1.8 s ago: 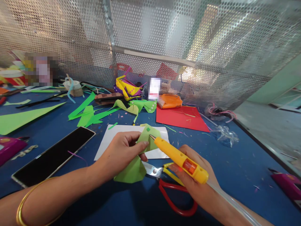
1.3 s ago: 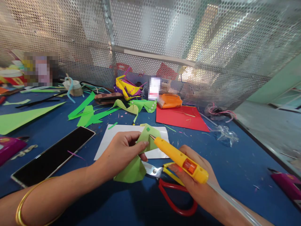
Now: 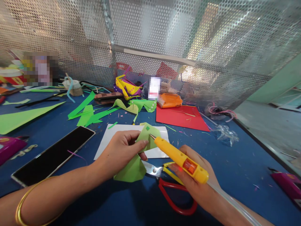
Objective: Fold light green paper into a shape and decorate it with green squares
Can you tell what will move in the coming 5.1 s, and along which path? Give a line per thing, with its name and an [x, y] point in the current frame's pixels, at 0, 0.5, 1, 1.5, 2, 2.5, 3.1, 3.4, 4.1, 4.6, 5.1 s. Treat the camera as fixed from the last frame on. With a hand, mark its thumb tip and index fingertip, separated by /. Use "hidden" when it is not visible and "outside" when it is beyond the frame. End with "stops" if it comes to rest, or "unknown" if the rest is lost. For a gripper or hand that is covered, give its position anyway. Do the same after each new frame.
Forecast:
folded light green paper: [136, 159] [136, 159] [136, 157] [131, 146] [118, 134] [121, 135] [122, 138] [124, 139] [125, 140] [128, 146] [130, 144]
yellow hot glue gun: [182, 160] [183, 160] [192, 159] [222, 122] [226, 127] [226, 127] [229, 131] stops
left hand: [151, 140]/[151, 145] [151, 140]/[151, 146] [151, 140]/[151, 144] [144, 130]/[141, 133] [131, 117]/[129, 118] [133, 119]/[134, 119] [134, 122]/[133, 127] [136, 124]/[134, 131] [138, 126]/[136, 131] [141, 131]/[141, 135] [142, 130]/[132, 124]
right hand: [171, 161]/[178, 166] [172, 161]/[179, 165] [177, 164]/[180, 165] [215, 126]/[214, 128] [229, 131]/[226, 133] [225, 123]/[222, 125] [146, 132]/[145, 132] [145, 133]/[144, 134] [147, 132]/[147, 132] [148, 125]/[150, 127] [148, 126]/[149, 128]

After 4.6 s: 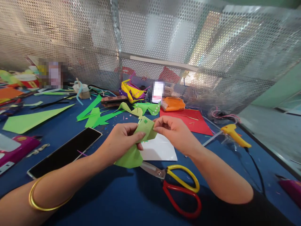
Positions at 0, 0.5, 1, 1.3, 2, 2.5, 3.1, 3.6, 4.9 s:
folded light green paper: [135, 146] [137, 145] [137, 148] [136, 151] [136, 150] [137, 149] [137, 149] [137, 149] [134, 153]
small green paper square: [154, 127] [153, 128] [154, 128] [150, 133] [149, 133] [149, 133] hidden hidden hidden
left hand: [148, 133]/[148, 137] [148, 132]/[139, 126] [148, 135]/[149, 135] [149, 137]/[149, 139] [149, 134]/[148, 137] [149, 134]/[149, 137] [149, 135]/[148, 137] [148, 133]/[140, 128] [151, 136]/[149, 142]

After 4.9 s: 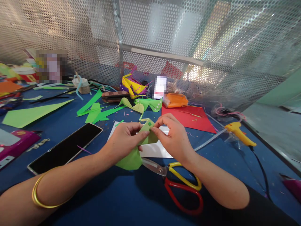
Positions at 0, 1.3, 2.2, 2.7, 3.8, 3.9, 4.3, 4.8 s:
left hand: [153, 132]/[151, 139] [150, 129]/[152, 134] [151, 129]/[151, 136] [148, 126]/[149, 132] [152, 130]/[148, 135] stops
right hand: [153, 127]/[156, 130] [153, 127]/[154, 125] [154, 127]/[153, 127] [161, 118]/[166, 111] [155, 128]/[156, 119] [155, 128]/[156, 119] [155, 128]/[156, 119] [153, 130]/[154, 121]

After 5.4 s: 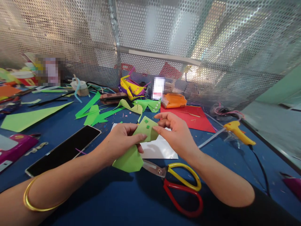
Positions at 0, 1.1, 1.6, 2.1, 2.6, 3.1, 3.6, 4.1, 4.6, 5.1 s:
folded light green paper: [134, 148] [133, 143] [133, 145] [137, 151] stops
yellow hot glue gun: [238, 131] [233, 127] [244, 113] [188, 160] [184, 161] stops
left hand: [149, 135]/[149, 138] [147, 133]/[147, 133] [147, 134]/[147, 135] [151, 140]/[152, 141] stops
right hand: [153, 126]/[155, 118] [230, 128]/[237, 135] [230, 115]/[225, 117] [176, 160]/[180, 163] [174, 162]/[180, 165] [174, 162]/[181, 164] [174, 162]/[182, 165] [173, 162]/[183, 165] [173, 162]/[184, 166] [174, 162]/[185, 167]

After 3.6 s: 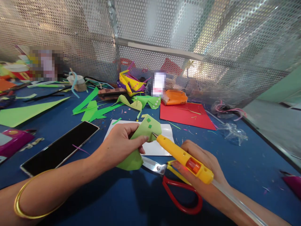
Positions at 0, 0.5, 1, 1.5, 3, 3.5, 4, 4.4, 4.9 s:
folded light green paper: [136, 150] [136, 150] [136, 150] [136, 150] [131, 140] [126, 134] [125, 131] [121, 126] [120, 126]
yellow hot glue gun: [185, 159] [185, 160] [185, 159] [186, 159] [223, 117] [233, 124] [237, 130] stops
small green paper square: [150, 126] [150, 127] [150, 127] [150, 126] [144, 118] [139, 112] [137, 109] [132, 104] [131, 104]
left hand: [149, 138]/[150, 140] [150, 138]/[151, 139] [150, 138]/[150, 140] [150, 138]/[151, 139] [146, 130]/[144, 131] [141, 121]/[140, 123] [140, 119]/[139, 121] [134, 115]/[133, 116] [133, 116]/[132, 117]
right hand: [173, 160]/[181, 163] [173, 160]/[182, 163] [172, 159]/[184, 163] [174, 159]/[184, 164] [211, 120]/[209, 124] [228, 128]/[232, 132] unknown

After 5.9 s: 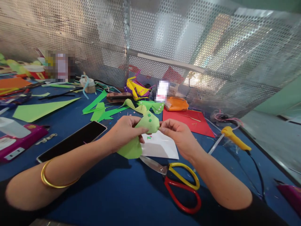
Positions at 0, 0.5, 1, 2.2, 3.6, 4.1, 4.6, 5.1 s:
folded light green paper: [136, 138] [142, 140] [141, 143] [144, 142] [141, 146] stops
small green paper square: [150, 121] [156, 123] [154, 123] [157, 124] [153, 128] stops
small green paper square: [159, 129] [161, 130] [161, 129] [155, 133] [155, 135] stops
left hand: [150, 130]/[149, 131] [153, 133]/[147, 122] [150, 133]/[152, 134] [155, 132]/[154, 134] [155, 135]/[155, 138] [156, 137]/[154, 140] [155, 135]/[153, 139] [156, 135]/[155, 138]
right hand: [159, 129]/[162, 130] [160, 129]/[163, 131] [163, 128]/[164, 130] [158, 133]/[160, 134] [158, 135]/[159, 138] [158, 135]/[160, 138] [160, 133]/[162, 130] [159, 133]/[161, 128]

